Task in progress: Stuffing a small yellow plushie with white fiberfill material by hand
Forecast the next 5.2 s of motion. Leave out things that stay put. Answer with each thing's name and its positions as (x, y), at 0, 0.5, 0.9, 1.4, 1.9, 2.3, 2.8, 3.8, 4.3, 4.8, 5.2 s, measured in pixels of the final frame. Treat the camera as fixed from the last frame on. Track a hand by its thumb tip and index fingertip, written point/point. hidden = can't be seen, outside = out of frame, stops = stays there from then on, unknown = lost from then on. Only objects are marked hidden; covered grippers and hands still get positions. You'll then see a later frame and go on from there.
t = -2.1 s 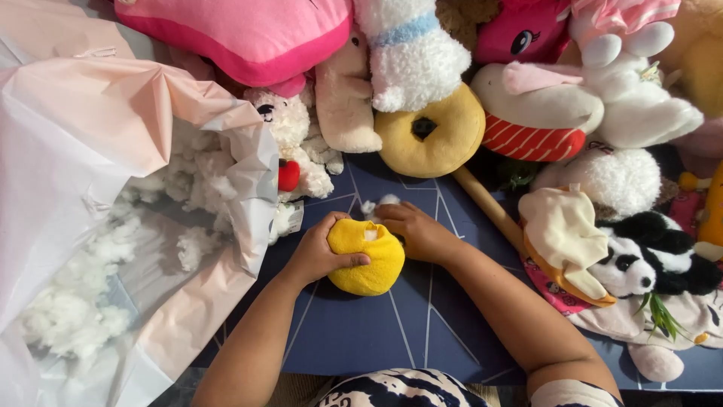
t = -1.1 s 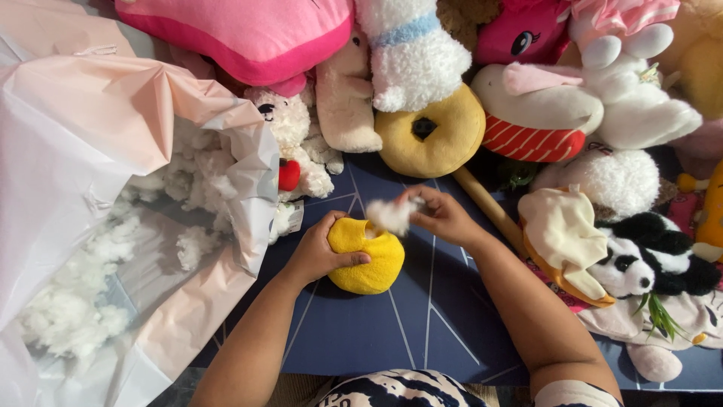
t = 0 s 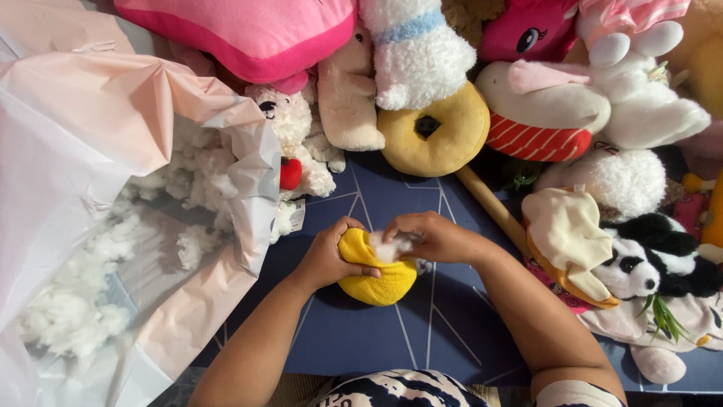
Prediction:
small yellow plushie: (376, 269) (375, 274) (374, 271) (379, 274) (378, 267) (383, 279) (381, 273) (373, 264) (370, 270) (361, 260) (365, 263)
small tuft of white fiberfill: (390, 246) (399, 261) (378, 249) (384, 259) (376, 246) (379, 246) (383, 247) hidden hidden hidden hidden
left hand: (378, 277)/(362, 236) (380, 278)/(365, 243) (384, 280)/(365, 237) (384, 286)/(369, 241) (383, 275)/(366, 232) (395, 288)/(380, 238) (389, 274)/(368, 231) (366, 238)/(358, 225) (375, 241)/(363, 233) (357, 228)/(354, 216) (360, 232)/(357, 221)
right hand: (394, 254)/(382, 242) (404, 257)/(387, 263) (379, 250)/(372, 252) (375, 262)/(371, 261) (378, 251)/(381, 248) (374, 254)/(375, 262) (378, 249)/(379, 242) (372, 264)/(374, 235) (360, 298)/(381, 269) (417, 268)/(419, 260) (376, 247)/(373, 246)

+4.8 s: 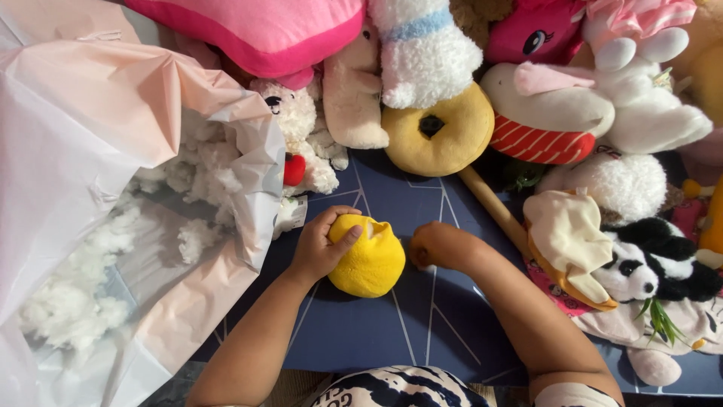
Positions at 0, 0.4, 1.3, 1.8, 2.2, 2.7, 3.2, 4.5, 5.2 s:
small yellow plushie: (367, 257) (371, 260) (374, 279) (376, 288) (388, 288) (388, 288) (388, 288) (462, 294) (456, 308)
large clump of white fiberfill: hidden hidden hidden hidden hidden hidden (154, 198) (407, 241) (406, 239)
left hand: (360, 226)/(357, 214) (363, 230)/(359, 219) (370, 230)/(373, 225) (367, 233)/(366, 225) (218, 170)/(171, 164) (180, 125)/(139, 115) (153, 191)/(109, 175) (385, 263)/(392, 208) (381, 256)/(382, 215)
right hand: (416, 267)/(419, 259) (378, 245)/(375, 244) (372, 269)/(382, 259) (383, 237)/(379, 237) (408, 205)/(404, 204) (405, 206)/(402, 205) (406, 280)/(373, 237) (456, 298)/(417, 250) (457, 312)/(413, 272)

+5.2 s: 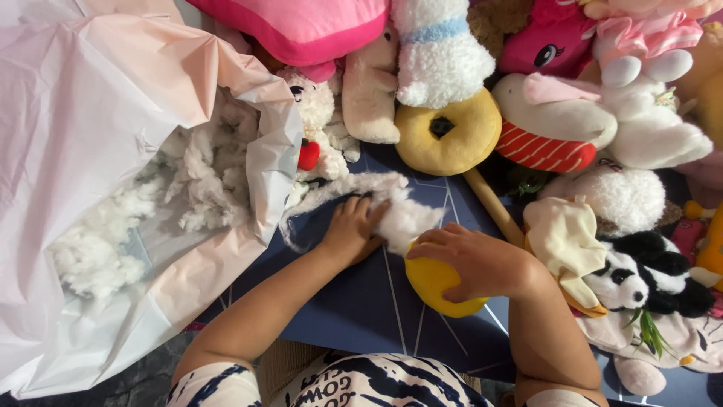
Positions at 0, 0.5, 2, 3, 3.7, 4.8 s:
small yellow plushie: (445, 278) (459, 274) (406, 276) (382, 254) (382, 274) (371, 269)
large clump of white fiberfill: (407, 222) (386, 188) stops
long strand of white fiberfill: (345, 187) (365, 179) (417, 185) (367, 203) hidden hidden
left hand: (384, 244)/(388, 205) (345, 212)/(352, 175) (397, 270)/(384, 239) (372, 220)/(376, 222) (368, 238)/(371, 241) (363, 237)/(354, 249)
right hand: (450, 297)/(412, 257) (457, 295)/(422, 258) (446, 184)/(435, 177) (394, 211)/(395, 197) (364, 277)/(388, 265) (359, 278)/(375, 254)

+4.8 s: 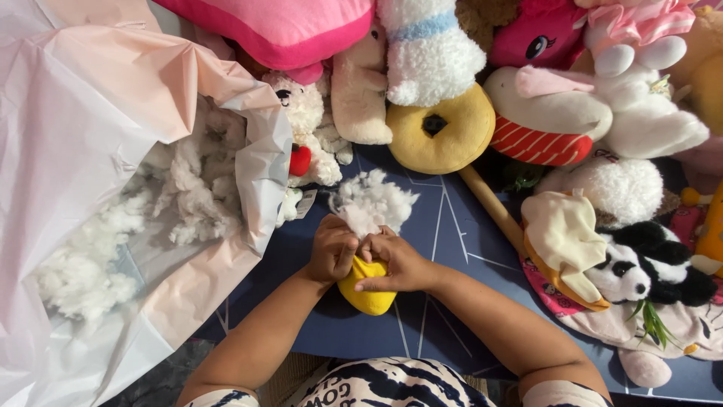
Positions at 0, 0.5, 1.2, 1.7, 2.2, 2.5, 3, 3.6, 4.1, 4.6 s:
small yellow plushie: (367, 284) (364, 277) (358, 273) (368, 224) (375, 233) (368, 237) (336, 221) (355, 224) (356, 223) (362, 228)
large clump of white fiberfill: (374, 202) (374, 202) (374, 202) (374, 202) (374, 202) (374, 202) (374, 202) (394, 189) (384, 185) (387, 180)
left hand: (358, 246)/(350, 258) (342, 238)/(345, 251) (345, 229)/(344, 248) (362, 222)/(350, 191) (368, 245)/(363, 211) (366, 250)/(355, 193) (305, 177)/(338, 186) (329, 198)/(343, 185) (328, 197)/(341, 188) (338, 199)/(346, 188)
right hand: (356, 287)/(372, 262) (352, 273)/(362, 249) (346, 282)/(355, 262) (385, 229)/(381, 225) (381, 240)/(398, 203) (366, 263)/(383, 205) (364, 239)/(357, 202) (403, 223)/(412, 187) (404, 203)/(405, 192) (389, 216)/(398, 200)

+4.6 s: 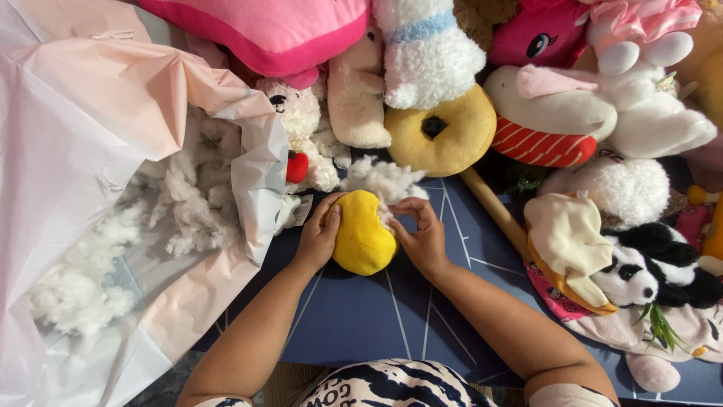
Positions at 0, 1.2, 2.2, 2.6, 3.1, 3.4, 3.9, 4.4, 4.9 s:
small yellow plushie: (363, 233) (355, 233) (352, 243) (350, 247) (351, 243) (357, 256) (352, 246) stops
left hand: (338, 204)/(345, 193) (360, 219)/(344, 213) (356, 223)/(339, 223) (360, 231)/(342, 221) (353, 224)/(337, 220) (361, 226)/(345, 231) (350, 218)/(335, 224) (351, 218)/(337, 225) (343, 210)/(331, 221)
right hand: (390, 220)/(399, 204) (389, 223)/(401, 216) (372, 239)/(368, 234) (360, 266)/(357, 253) (363, 270)/(361, 244) (356, 281)/(396, 268) (374, 236)/(382, 230) (365, 264)/(379, 254) (413, 211)/(404, 200)

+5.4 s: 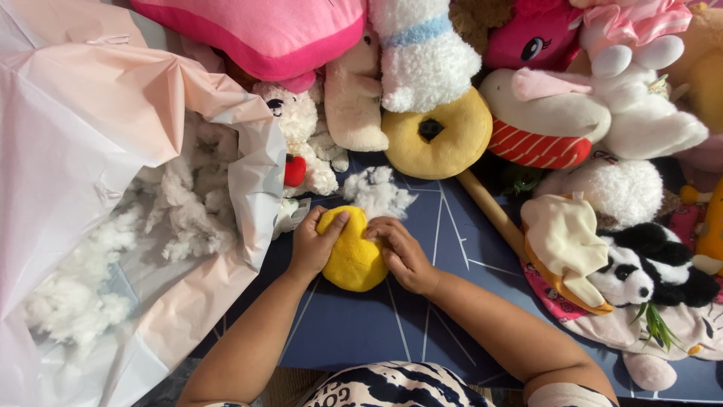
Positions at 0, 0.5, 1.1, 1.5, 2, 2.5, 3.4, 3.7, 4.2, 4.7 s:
left hand: (345, 214)/(335, 226) (352, 217)/(341, 230) (346, 215)/(335, 227) (328, 199)/(321, 214) (347, 217)/(334, 230) (339, 211)/(329, 227) (343, 215)/(333, 229) (346, 216)/(336, 231) (343, 215)/(333, 230) (335, 211)/(326, 227)
right hand: (387, 246)/(366, 236) (373, 255)/(379, 245) (366, 275)/(365, 254) (376, 235)/(379, 233) (358, 278)/(373, 267) (370, 243)/(366, 233) (372, 246)/(364, 248) (361, 264)/(369, 262) (362, 254)/(367, 247) (361, 261)/(364, 242)

